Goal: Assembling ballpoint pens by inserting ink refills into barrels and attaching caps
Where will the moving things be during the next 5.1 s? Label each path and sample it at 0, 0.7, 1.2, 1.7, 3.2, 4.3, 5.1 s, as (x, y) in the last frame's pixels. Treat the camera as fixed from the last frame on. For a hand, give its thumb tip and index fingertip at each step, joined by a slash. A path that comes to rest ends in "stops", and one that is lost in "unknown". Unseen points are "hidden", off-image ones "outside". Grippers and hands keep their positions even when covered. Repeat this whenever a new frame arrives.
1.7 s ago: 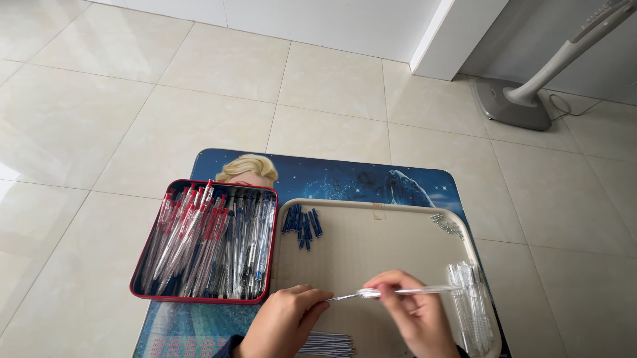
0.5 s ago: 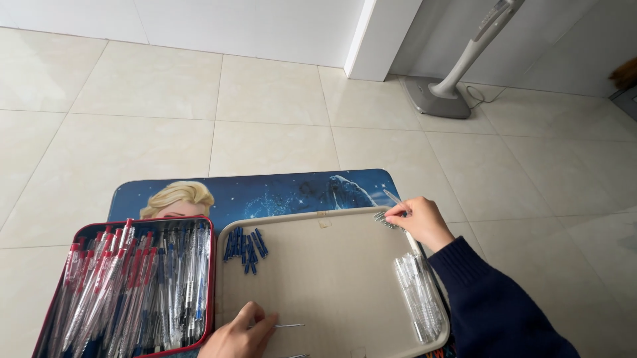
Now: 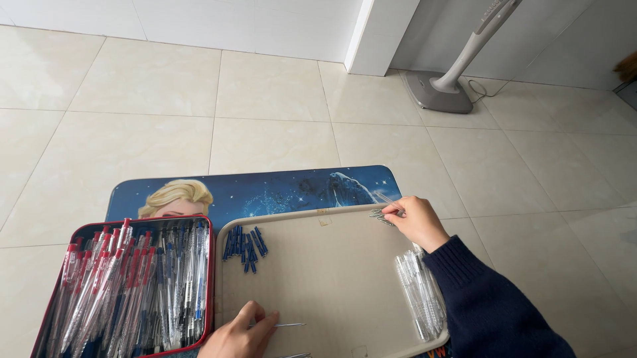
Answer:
clear pen barrel: (391, 202) (444, 263) (427, 274) hidden hidden hidden hidden
thin ink refill: (283, 325) (282, 349) hidden hidden hidden hidden hidden
clear pen barrel: hidden hidden hidden hidden (313, 314) (312, 306) (334, 300)
blue pen plunger: hidden hidden hidden hidden (279, 313) (243, 284) hidden
left hand: (268, 329)/(273, 320) (267, 347)/(261, 352) (258, 348)/(256, 345) (150, 296)/(145, 302) (270, 322)/(267, 312) (243, 309)/(236, 312) (288, 326)/(292, 318)
right hand: (388, 218)/(385, 215) (450, 281)/(446, 262) (435, 285)/(434, 281) (337, 300)/(331, 283) (312, 325)/(302, 312) (311, 318)/(308, 308) (332, 316)/(321, 310)

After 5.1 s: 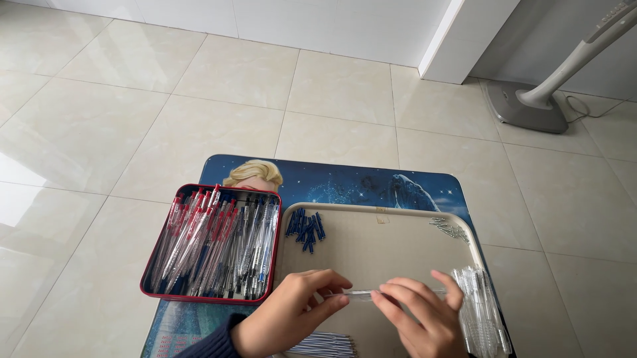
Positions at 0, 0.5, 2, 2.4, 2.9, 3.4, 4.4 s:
clear pen barrel: (388, 293) (425, 295) (505, 274) (497, 306) (491, 287) hidden hidden
thin ink refill: (336, 294) (346, 295) (335, 307) (340, 310) (323, 322) hidden hidden
left hand: (345, 302)/(349, 296) (334, 308)/(339, 306) (320, 311)/(325, 308) (323, 315)/(328, 312) (307, 335)/(319, 321) (245, 248)/(236, 250) (356, 313)/(362, 306)
right hand: (383, 308)/(375, 299) (429, 310)/(426, 296) (503, 288)/(497, 271) (492, 308)/(497, 297) (471, 288)/(479, 269) (363, 297)/(360, 282) (353, 304)/(352, 288)

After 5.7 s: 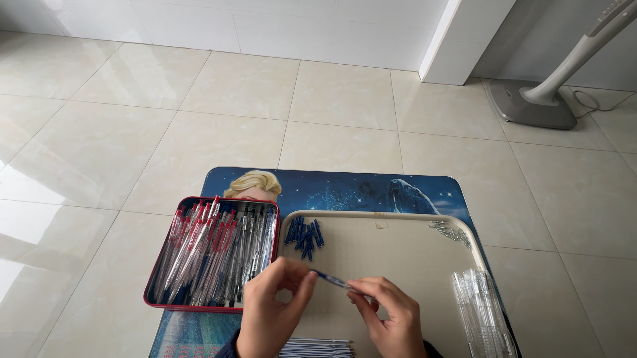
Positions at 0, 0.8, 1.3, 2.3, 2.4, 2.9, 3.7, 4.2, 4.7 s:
clear pen barrel: (355, 289) (352, 292) (353, 290) (392, 304) (397, 305) (418, 330) (484, 227) (479, 223) (498, 294)
blue pen plunger: (323, 276) (312, 280) (297, 233) hidden hidden hidden hidden hidden hidden
thin ink refill: hidden hidden hidden (331, 313) (334, 312) (341, 311) (343, 317) (341, 318) (330, 326)
left hand: (315, 282)/(309, 278) (304, 283)/(302, 281) (289, 249)/(289, 250) (328, 327)/(331, 326) (324, 327)/(330, 326) (323, 322)/(333, 317) (323, 320)/(328, 314) (321, 319)/(327, 316) (313, 329)/(317, 323)
right hand: (350, 301)/(348, 288) (348, 303)/(346, 291) (349, 301)/(348, 289) (387, 324)/(374, 312) (397, 322)/(383, 311) (400, 324)/(391, 286) (470, 237)/(473, 237) (482, 238)/(481, 240) (504, 312)/(503, 302)

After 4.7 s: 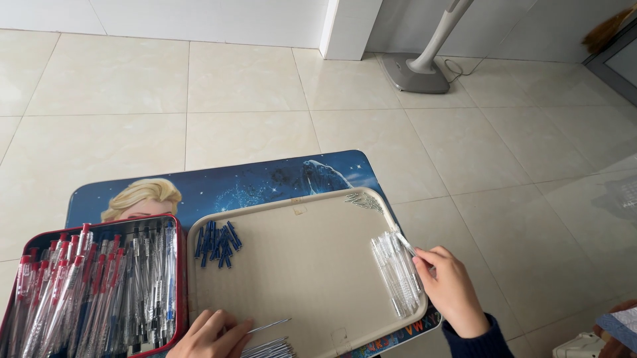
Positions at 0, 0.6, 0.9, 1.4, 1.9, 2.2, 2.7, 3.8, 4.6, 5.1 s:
clear pen barrel: (410, 249) (405, 262) (403, 256) hidden hidden hidden hidden hidden hidden hidden
thin ink refill: (266, 326) (267, 340) (259, 353) hidden hidden hidden hidden hidden hidden hidden
clear pen barrel: hidden hidden hidden hidden hidden hidden hidden (179, 289) (303, 314) (304, 311)
left hand: (248, 336)/(252, 328) (251, 357)/(257, 347) outside/(248, 352) (97, 329)/(102, 335) (90, 315)/(92, 308) (93, 311)/(94, 305) (97, 315)/(96, 324) (168, 330)/(162, 323) (248, 342)/(245, 334) (247, 329)/(239, 338)
right hand: (417, 264)/(415, 254) (402, 271)/(408, 246) (402, 272)/(410, 249) (400, 265)/(412, 243) (304, 309)/(304, 274) (288, 308)/(286, 282) (287, 308)/(282, 291) (290, 317)/(279, 305) (302, 317)/(292, 308) (298, 320)/(289, 311)

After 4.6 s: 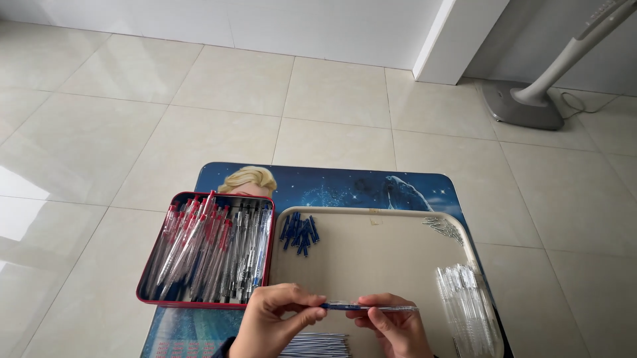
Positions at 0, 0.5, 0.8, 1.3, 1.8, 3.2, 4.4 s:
clear pen barrel: (373, 308) (375, 307) (377, 299) (381, 293) (390, 304) (415, 346) (441, 205)
blue pen plunger: (334, 306) (333, 302) (328, 295) (310, 276) (304, 229) hidden hidden
thin ink refill: hidden hidden hidden (377, 293) (380, 304) (327, 334) hidden
left hand: (325, 315)/(324, 307) (324, 305)/(316, 310) (317, 295)/(313, 302) (301, 294)/(295, 290) (302, 256)/(310, 246) (325, 336)/(325, 337) (322, 322)/(321, 325)
right hand: (369, 313)/(360, 302) (366, 314)/(358, 303) (373, 306)/(366, 296) (387, 294)/(377, 286) (384, 306)/(375, 301) (407, 349)/(403, 343) (446, 220)/(445, 214)

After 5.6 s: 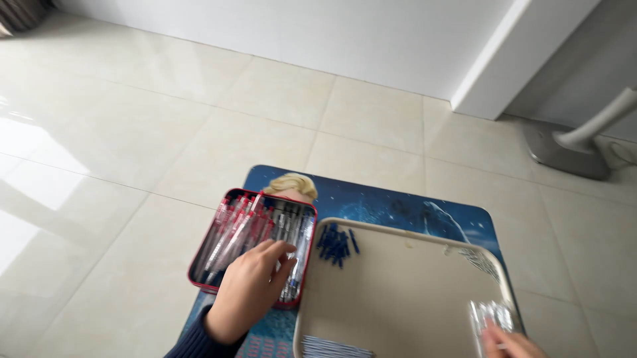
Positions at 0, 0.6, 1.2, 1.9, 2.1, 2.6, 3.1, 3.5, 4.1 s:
clear pen barrel: hidden hidden hidden (340, 288) (374, 314) (383, 315) (387, 315) (392, 313) (387, 304)
blue pen plunger: hidden hidden hidden (329, 264) (359, 300) (368, 305) (364, 305) (360, 297) (345, 246)
left hand: (290, 265)/(291, 258) (278, 226)/(275, 229) (276, 228)/(274, 227) (327, 287)/(325, 270) (361, 311)/(350, 305) (363, 309)/(361, 301) (356, 297)/(352, 304) (348, 297)/(348, 292) (340, 264)/(346, 257)
right hand: (485, 337)/(477, 333) (381, 317)/(376, 317) (379, 320)/(375, 323) (378, 324)/(383, 304) (377, 324)/(372, 306) (382, 324)/(377, 305) (377, 322)/(376, 304) (380, 319)/(380, 303) (392, 318)/(387, 304)

